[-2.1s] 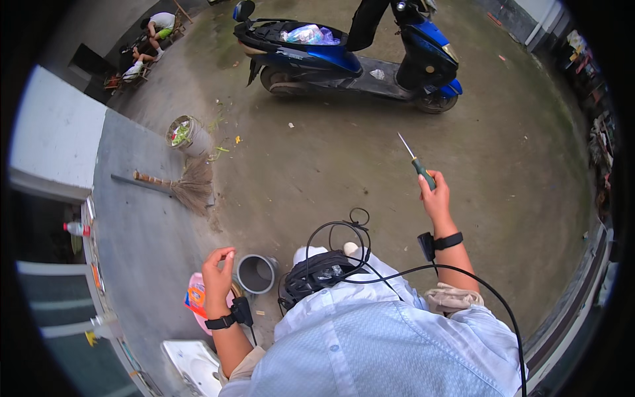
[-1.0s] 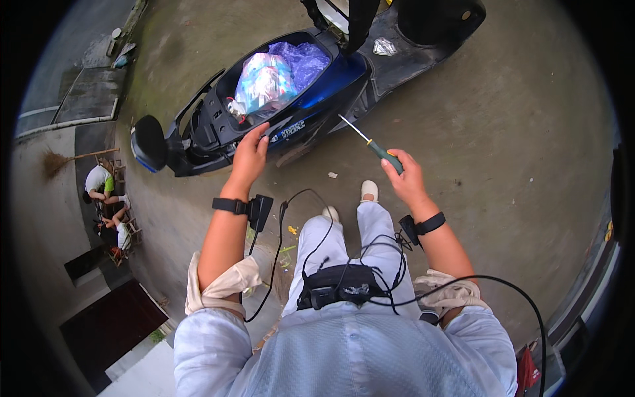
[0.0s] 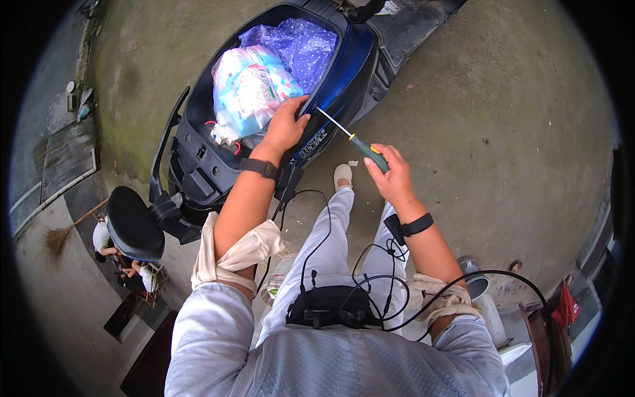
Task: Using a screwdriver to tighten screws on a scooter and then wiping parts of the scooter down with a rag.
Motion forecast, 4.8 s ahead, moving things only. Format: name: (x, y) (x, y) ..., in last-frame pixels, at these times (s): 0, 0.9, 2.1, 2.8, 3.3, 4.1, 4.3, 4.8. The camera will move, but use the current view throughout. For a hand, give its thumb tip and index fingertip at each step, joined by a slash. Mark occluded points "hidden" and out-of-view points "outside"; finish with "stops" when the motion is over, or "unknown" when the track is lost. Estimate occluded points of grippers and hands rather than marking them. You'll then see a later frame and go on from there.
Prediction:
left hand: (308, 113)/(306, 95) (309, 113)/(308, 92) (322, 107)/(305, 95) (323, 110)/(306, 94) (310, 111)/(308, 92) (326, 112)/(306, 93) (321, 109)/(308, 93) (308, 114)/(307, 95)

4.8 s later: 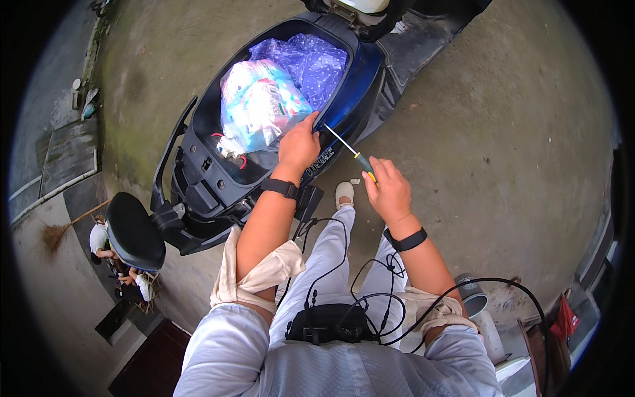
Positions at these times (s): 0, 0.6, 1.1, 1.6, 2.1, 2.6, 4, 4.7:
green and yellow screwdriver: (360, 158) (362, 157) (361, 156) (362, 154) (363, 153) (362, 156) (405, 184) (290, 234)
left hand: (316, 131)/(316, 112) (317, 129)/(317, 109) (317, 127)/(314, 110) (317, 127)/(313, 110) (265, 182)/(262, 165) (310, 134)/(313, 115) (274, 303)/(272, 296) (223, 296)/(224, 291)
right hand: (365, 174)/(372, 159) (363, 168)/(366, 160) (367, 167)/(373, 155) (367, 162)/(372, 158) (365, 165)/(374, 154) (364, 166)/(370, 156) (406, 190)/(410, 191) (289, 244)/(301, 232)

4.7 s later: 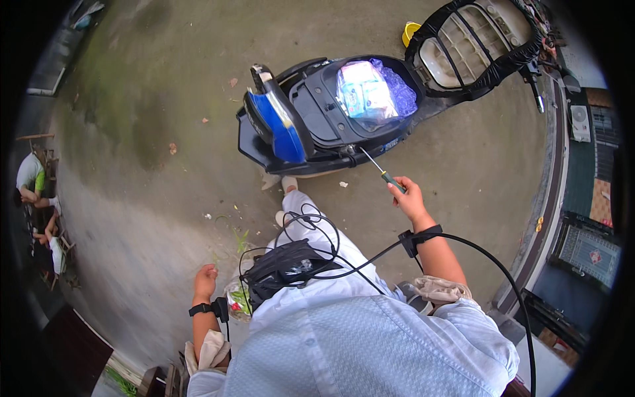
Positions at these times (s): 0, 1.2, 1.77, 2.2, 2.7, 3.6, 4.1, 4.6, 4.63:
green and yellow screwdriver: (386, 177) (268, 250) (243, 136) (251, 77) (276, 49) (340, 43) (346, 46) stops
left hand: (214, 267)/(214, 263) (128, 154)/(131, 154) (147, 45)/(149, 47) outside (366, 16)/(372, 23) (360, 67)/(364, 75) (363, 71)/(366, 77) stops
right hand: (388, 182)/(391, 178) (297, 229)/(290, 232) (239, 137)/(233, 143) (249, 71)/(246, 74) (271, 47)/(270, 52) (338, 35)/(335, 41) (345, 39)/(341, 45) stops

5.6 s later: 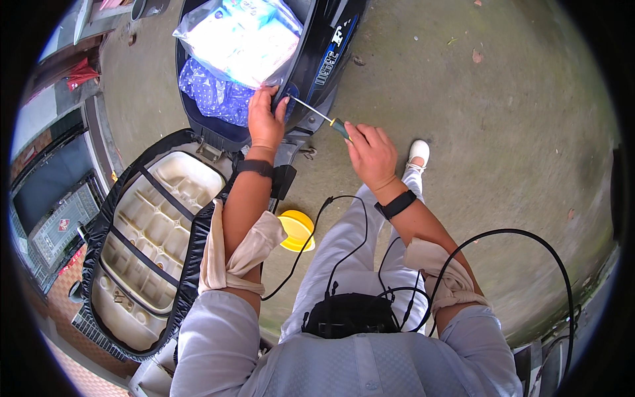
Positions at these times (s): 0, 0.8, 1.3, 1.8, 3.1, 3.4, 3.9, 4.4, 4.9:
right hand: (351, 139)/(348, 122) (345, 139)/(345, 124) (344, 137)/(347, 126) (344, 143)/(347, 125) (344, 143)/(345, 125) (346, 143)/(344, 124) (342, 135)/(337, 130) (344, 143)/(348, 135) (353, 129)/(345, 139)

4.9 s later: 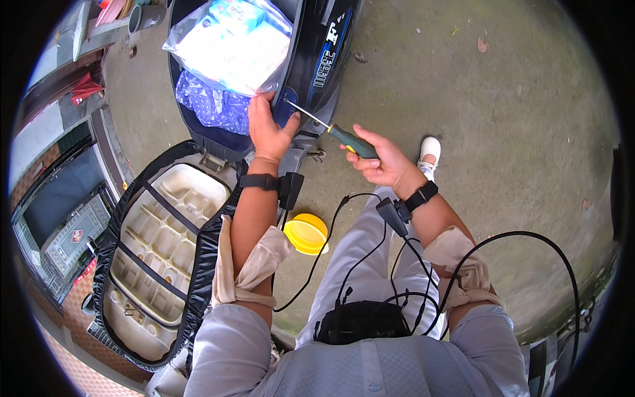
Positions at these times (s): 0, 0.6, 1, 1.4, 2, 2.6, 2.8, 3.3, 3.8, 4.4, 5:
right hand: (357, 131)/(350, 142) (356, 140)/(352, 141) (360, 135)/(362, 135) (352, 136)/(361, 130) (341, 143)/(346, 135) (335, 147)/(334, 142) (332, 146)/(330, 143) (335, 148)/(335, 140) (344, 143)/(340, 138) (345, 132)/(338, 136) (347, 121)/(341, 128)

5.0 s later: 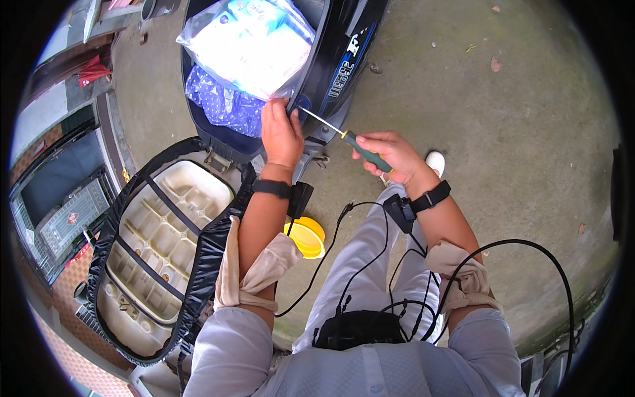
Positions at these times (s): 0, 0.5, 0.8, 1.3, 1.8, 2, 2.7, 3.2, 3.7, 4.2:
green and yellow screwdriver: (349, 137) (352, 134) (351, 139) (372, 144) (536, 237) (536, 260) hidden hidden hidden hidden
left hand: (295, 108)/(288, 99) (294, 109)/(287, 100) (296, 110)/(289, 101) (300, 104)/(288, 98) (289, 109)/(292, 111) (282, 139)/(280, 141) (359, 123)/(351, 128) outside outside outside
right hand: (359, 135)/(352, 141) (353, 148)/(360, 128) (351, 149)/(356, 134) (373, 156)/(379, 146) (528, 235)/(529, 240) (534, 263)/(533, 264) unknown

